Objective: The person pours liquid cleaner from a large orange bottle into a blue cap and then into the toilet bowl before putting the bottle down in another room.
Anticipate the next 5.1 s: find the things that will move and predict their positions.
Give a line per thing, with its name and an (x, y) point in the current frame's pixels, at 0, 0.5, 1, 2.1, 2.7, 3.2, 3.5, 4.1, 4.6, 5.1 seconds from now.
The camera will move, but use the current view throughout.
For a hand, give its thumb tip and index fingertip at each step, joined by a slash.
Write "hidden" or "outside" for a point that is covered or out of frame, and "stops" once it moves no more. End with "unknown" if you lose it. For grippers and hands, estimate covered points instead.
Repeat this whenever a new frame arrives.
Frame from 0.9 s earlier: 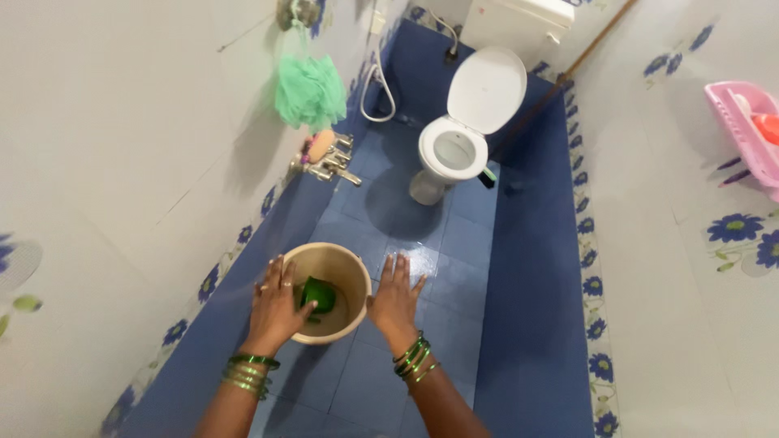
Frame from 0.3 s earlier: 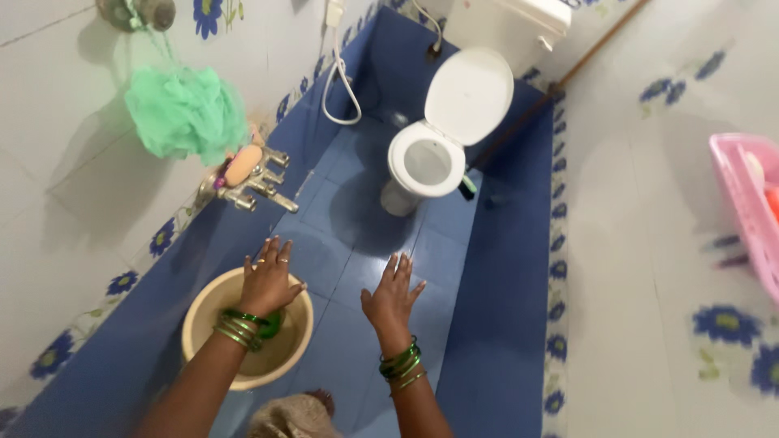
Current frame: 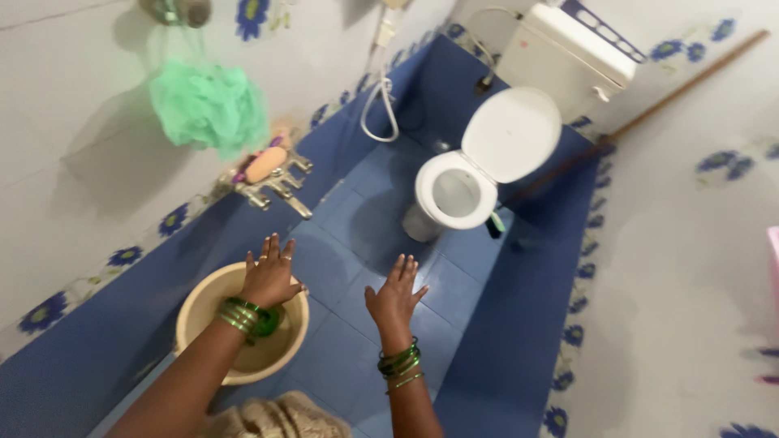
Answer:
chrome tap handle: (257, 198) (257, 198) hidden (284, 216) (272, 202) (265, 200) (260, 198) hidden hidden hidden
left hand: (303, 288)/(288, 239) (290, 253)/(271, 209) (275, 201)/(256, 207) (267, 226)/(266, 215) (274, 219)/(277, 218) (301, 200)/(301, 194) (328, 207)/(329, 206) (471, 213)/(471, 198) (516, 179)/(518, 159) (531, 137)/(530, 121)
right hand: (366, 289)/(404, 257) (355, 265)/(388, 227) (300, 222)/(317, 189) (319, 169)/(318, 178) (381, 187)/(377, 194) (389, 193)/(387, 199) (422, 199)/(421, 201) (549, 220)/(539, 227) (576, 192)/(561, 198) (587, 141)/(581, 145)

